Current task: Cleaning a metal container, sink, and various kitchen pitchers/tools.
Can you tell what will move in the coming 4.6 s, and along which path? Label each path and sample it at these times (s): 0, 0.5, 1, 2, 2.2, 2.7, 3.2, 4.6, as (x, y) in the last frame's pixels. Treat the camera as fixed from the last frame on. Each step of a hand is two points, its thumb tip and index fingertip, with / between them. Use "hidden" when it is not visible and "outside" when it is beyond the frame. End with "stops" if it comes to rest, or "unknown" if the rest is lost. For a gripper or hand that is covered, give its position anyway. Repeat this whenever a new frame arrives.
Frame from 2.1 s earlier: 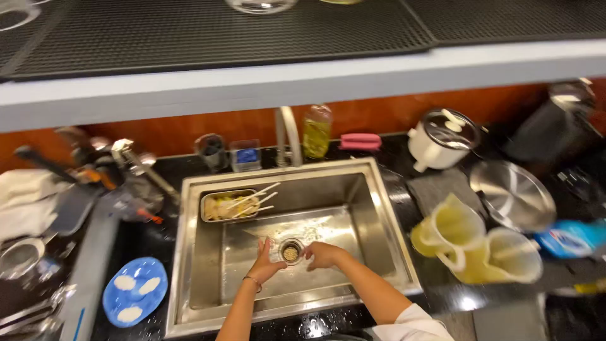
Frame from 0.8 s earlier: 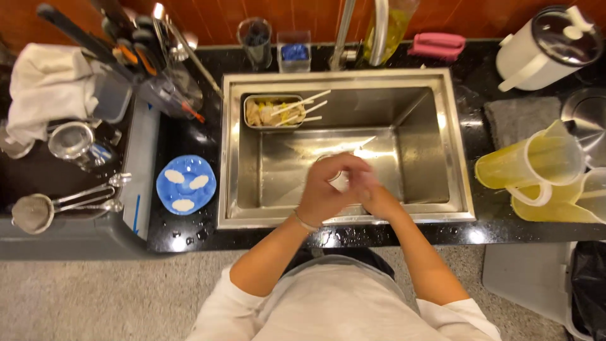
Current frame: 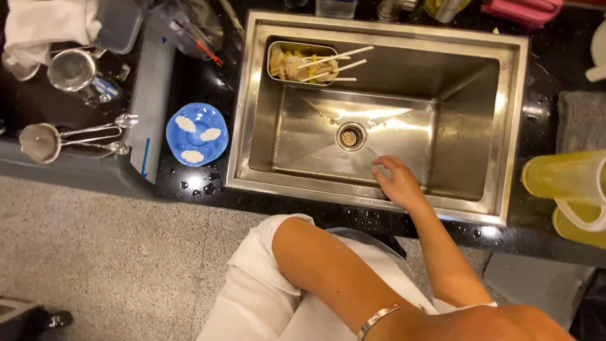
perforated rectangular metal container: (302, 63) (302, 63) (304, 60) (316, 70) (330, 80) (355, 94) (376, 99) (519, 197)
right hand: (375, 172)/(375, 163) (379, 172)/(379, 142) (371, 171)/(371, 166) (386, 165)/(389, 143) (394, 161)/(397, 131) (402, 164)/(414, 141) (419, 166)/(435, 149) (500, 220)/(500, 208)

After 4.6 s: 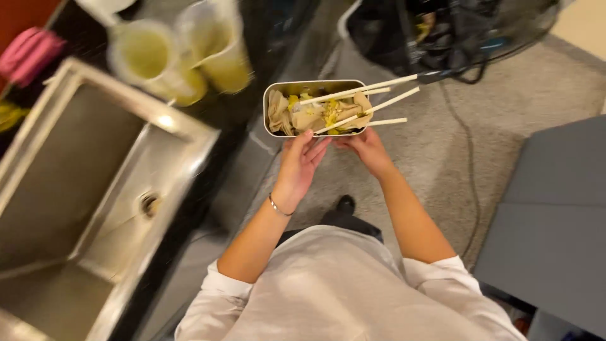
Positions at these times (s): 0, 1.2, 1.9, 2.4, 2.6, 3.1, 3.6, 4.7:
perforated rectangular metal container: (317, 108) (342, 107) (326, 118) (336, 110) (337, 124) (341, 126) (339, 127) (327, 108)
black plastic trash bag: (426, 33) (426, 33) (354, 84) (345, 103) (344, 110) (344, 106) (343, 101) (333, 105)
left hand: (306, 133)/(312, 126) (315, 137)/(307, 131) (291, 131)/(271, 110) (326, 159)/(302, 173) (325, 169)/(321, 177) (313, 166)/(314, 172) (316, 152)/(317, 157) (300, 140)/(300, 145)
right hand: (349, 132)/(343, 121) (338, 117)/(355, 100) (331, 129)/(327, 109) (339, 120)/(337, 102) (340, 129)/(337, 111) (344, 136)/(345, 118) (346, 136)/(346, 118) (345, 119)/(343, 92)

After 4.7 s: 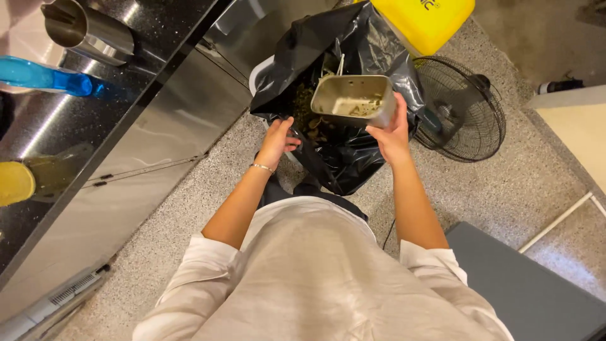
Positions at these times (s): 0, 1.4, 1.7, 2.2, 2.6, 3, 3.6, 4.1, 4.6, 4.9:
perforated rectangular metal container: (353, 99) outside outside outside outside outside outside (48, 73) (127, 65) (101, 60)
round metal drain strainer: hidden outside outside (72, 134) (80, 139) (72, 139) (62, 139) (54, 138) stops
left hand: (291, 119)/(292, 125) outside outside outside outside outside outside outside (84, 24)/(107, 35) (60, 49)/(96, 53)
right hand: (366, 131)/(390, 90) outside (43, 89)/(43, 82) (169, 148)/(173, 137) (166, 144)/(161, 138) (98, 124)/(86, 112) outside (61, 14)/(111, 64) (125, 16)/(143, 10) (69, 20)/(122, 12)

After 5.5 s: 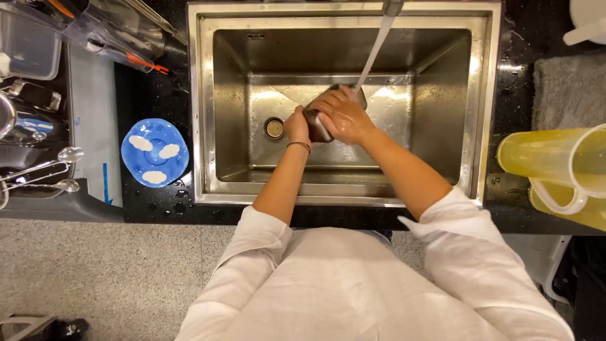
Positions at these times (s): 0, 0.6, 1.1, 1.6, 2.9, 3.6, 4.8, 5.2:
perforated rectangular metal container: (333, 112) (342, 104) (375, 109) (356, 114) (331, 118) (331, 121) (328, 123) (356, 119)
left hand: (298, 106)/(306, 110) (313, 99)/(319, 108) (349, 87)/(357, 93) (328, 93)/(338, 96) (305, 105)/(306, 106) (307, 109)/(308, 112) (304, 108)/(304, 112) (337, 107)/(328, 102)
right hand: (320, 109)/(322, 96) (340, 99)/(354, 79) (408, 94)/(390, 102) (396, 93)/(381, 98) (345, 108)/(352, 95) (359, 104)/(353, 101) (356, 104)/(348, 101) (388, 96)/(379, 97)

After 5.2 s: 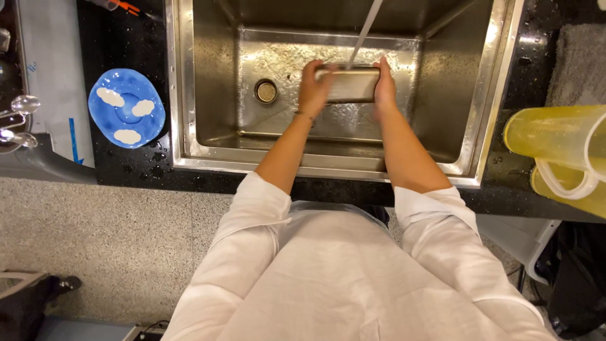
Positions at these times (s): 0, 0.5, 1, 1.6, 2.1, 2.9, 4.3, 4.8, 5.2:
perforated rectangular metal container: (350, 83) (362, 76) (330, 75) (331, 68) (365, 77) (355, 83) (379, 63) (367, 65) (368, 72)
left hand: (329, 68)/(320, 63) (353, 56)/(342, 47) (335, 66)/(317, 36) (293, 42)/(324, 42) (332, 50)/(351, 64) (346, 58)/(342, 51) (350, 76)/(344, 78) (337, 71)/(332, 82) (336, 78)/(335, 67)
right hand: (386, 59)/(377, 61) (403, 54)/(382, 54) (356, 42)/(323, 54) (349, 91)/(354, 89) (378, 86)/(384, 64) (380, 81)/(359, 88) (392, 74)/(441, 44) (379, 76)/(411, 48) (379, 85)/(406, 49)

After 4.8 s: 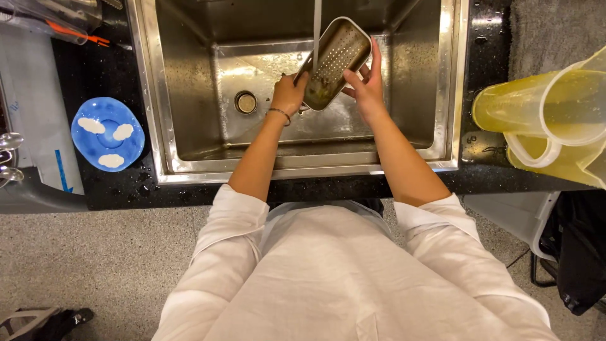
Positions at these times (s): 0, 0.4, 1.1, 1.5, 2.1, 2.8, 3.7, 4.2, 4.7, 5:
perforated rectangular metal container: (335, 63) (338, 69) (341, 61) (332, 72) (315, 95) (326, 77) (318, 65) (347, 63) (306, 77) (290, 74)
left hand: (307, 72)/(306, 84) (308, 79)/(307, 68) (308, 65)/(322, 72) (320, 65)/(316, 59) (303, 65)/(301, 54) (302, 44)/(319, 65) (307, 72)/(292, 50) (322, 31)/(319, 31) (287, 61)/(297, 64) (272, 52)/(290, 51)
right hand: (347, 71)/(375, 41) (348, 80)/(370, 42) (353, 67)/(379, 46) (347, 68)/(354, 67) (332, 82)/(331, 84) (348, 76)/(360, 56) (378, 58)/(358, 48) (373, 56)/(364, 58) (331, 53)/(324, 46) (284, 43)/(285, 43)

